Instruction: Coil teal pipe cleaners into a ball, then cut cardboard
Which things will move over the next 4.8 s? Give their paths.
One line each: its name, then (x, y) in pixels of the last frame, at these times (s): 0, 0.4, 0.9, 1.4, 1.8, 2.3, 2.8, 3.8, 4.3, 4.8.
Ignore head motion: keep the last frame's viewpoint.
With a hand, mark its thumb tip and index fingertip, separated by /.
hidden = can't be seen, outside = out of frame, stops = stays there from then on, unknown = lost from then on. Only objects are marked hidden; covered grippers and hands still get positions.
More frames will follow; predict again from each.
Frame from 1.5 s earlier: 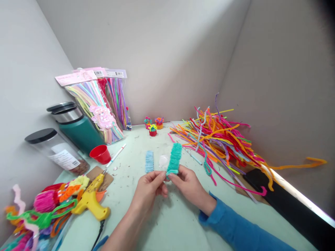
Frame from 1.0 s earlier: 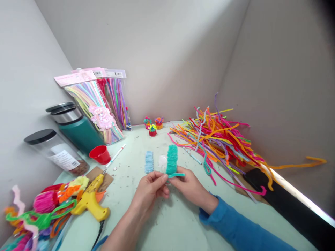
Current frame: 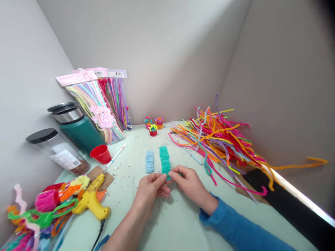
teal pipe cleaner strip: (165, 162) (164, 160) (163, 161) (164, 162) (160, 162) (159, 162) (158, 163) (157, 164) (157, 169) (166, 178)
left hand: (169, 173)/(169, 180) (167, 174)/(166, 178) (169, 174)/(169, 181) (169, 174)/(169, 180) (167, 173)/(166, 179) (167, 172)/(169, 179) (168, 173)/(166, 178) (168, 173)/(164, 181) (168, 176)/(168, 174) (170, 176)/(170, 173)
right hand: (171, 173)/(171, 179) (170, 175)/(169, 179) (171, 174)/(171, 180) (171, 172)/(172, 177) (174, 169)/(172, 169) (171, 174)/(169, 176) (172, 172)/(170, 172) (171, 173)/(167, 175) (174, 173)/(174, 181) (172, 175)/(168, 175)

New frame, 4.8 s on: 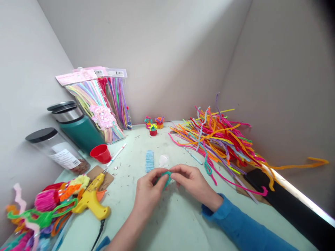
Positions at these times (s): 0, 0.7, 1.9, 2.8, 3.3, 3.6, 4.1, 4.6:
teal pipe cleaner strip: (166, 178) (164, 196) (163, 201) (162, 198) (163, 198) (163, 199) (165, 178) (165, 178)
left hand: (170, 176)/(170, 172) (168, 173)/(168, 176) (174, 181)/(173, 185) (171, 177)/(172, 179) (172, 177)/(170, 179) (172, 178)/(170, 179) (169, 180)/(170, 181) (168, 180)/(171, 182)
right hand: (172, 175)/(169, 174) (171, 177)/(172, 179) (174, 181)/(176, 179) (173, 177)/(173, 178) (174, 178)/(172, 180) (174, 180)/(173, 182) (173, 177)/(172, 179) (171, 175)/(172, 176)

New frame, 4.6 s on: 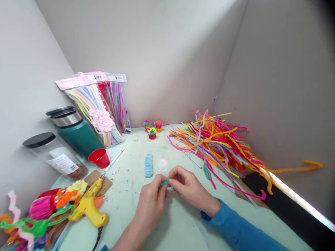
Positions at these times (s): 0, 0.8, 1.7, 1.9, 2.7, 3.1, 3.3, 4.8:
teal pipe cleaner strip: (164, 183) (166, 184) (166, 183) (164, 204) (161, 208) (162, 202) stops
left hand: (168, 185)/(171, 187) (169, 186)/(170, 185) (169, 183)/(167, 183) (169, 183)/(167, 184) (167, 179)/(166, 184) (169, 179)/(165, 182) stops

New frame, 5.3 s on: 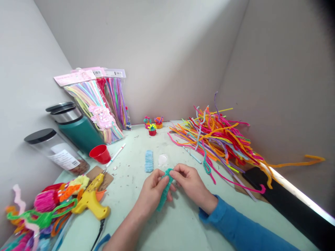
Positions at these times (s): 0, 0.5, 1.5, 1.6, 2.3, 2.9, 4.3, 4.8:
teal pipe cleaner strip: (165, 190) (168, 179) (166, 177) (166, 174) (166, 176) (165, 173) (173, 185) (175, 189)
left hand: (171, 175)/(168, 179) (169, 175)/(168, 184) (171, 176)/(167, 179) (169, 175)/(166, 179) (170, 176)/(169, 182) (164, 171)/(162, 176) (168, 174)/(165, 176) (168, 173)/(164, 178)

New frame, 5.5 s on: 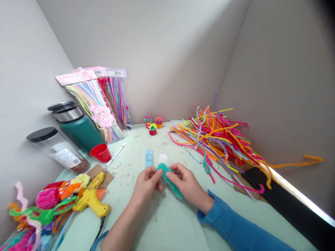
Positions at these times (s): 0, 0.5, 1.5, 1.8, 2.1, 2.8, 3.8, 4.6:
teal pipe cleaner strip: (171, 181) (171, 184) (174, 179) (170, 174) (175, 168) stops
light blue pipe cleaner strip: (149, 159) (149, 159) (149, 159) (149, 159) (149, 159) (152, 159) (152, 165) (162, 168)
left hand: (165, 170)/(161, 176) (163, 168)/(163, 173) (177, 183)/(172, 194) (173, 176)/(168, 189) (157, 166)/(156, 171) (151, 153)/(147, 156) (155, 157)/(147, 159) (164, 161)/(165, 159)
right hand: (169, 173)/(170, 175) (168, 176)/(171, 182) (175, 163)/(178, 171) (170, 171)/(175, 179) (174, 164)/(181, 173) (177, 165)/(184, 174) (176, 166)/(182, 174) (176, 164)/(176, 170)

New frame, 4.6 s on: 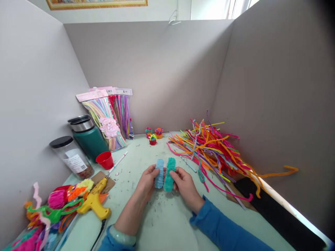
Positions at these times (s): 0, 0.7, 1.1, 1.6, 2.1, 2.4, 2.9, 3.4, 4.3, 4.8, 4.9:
teal pipe cleaner strip: (170, 175) (164, 182) (164, 182) (161, 182) (168, 177) (165, 174) (170, 163) (166, 163) (164, 167) (164, 172) (164, 170)
light blue pipe cleaner strip: (159, 174) (158, 179) (157, 183) (155, 183) (160, 178) (160, 171) (165, 172) (163, 174) (164, 176) (168, 171) (169, 172)
left hand: (162, 169)/(162, 167) (170, 172)/(170, 174) (163, 168)/(171, 174) (163, 170)/(167, 170) (163, 170)/(169, 173) (166, 172)/(171, 171) (167, 172)/(166, 167) (168, 172)/(168, 170) (163, 168)/(169, 170) (165, 169)/(169, 171) (167, 171)/(170, 172)
right hand: (171, 171)/(172, 177) (166, 181)/(170, 184) (169, 167)/(166, 167) (170, 170)/(170, 168) (175, 163)/(176, 163) (173, 164)/(174, 163) (169, 167)/(170, 172) (169, 171)/(169, 166) (170, 168)/(172, 170) (175, 163)/(177, 165) (175, 164)/(177, 166)

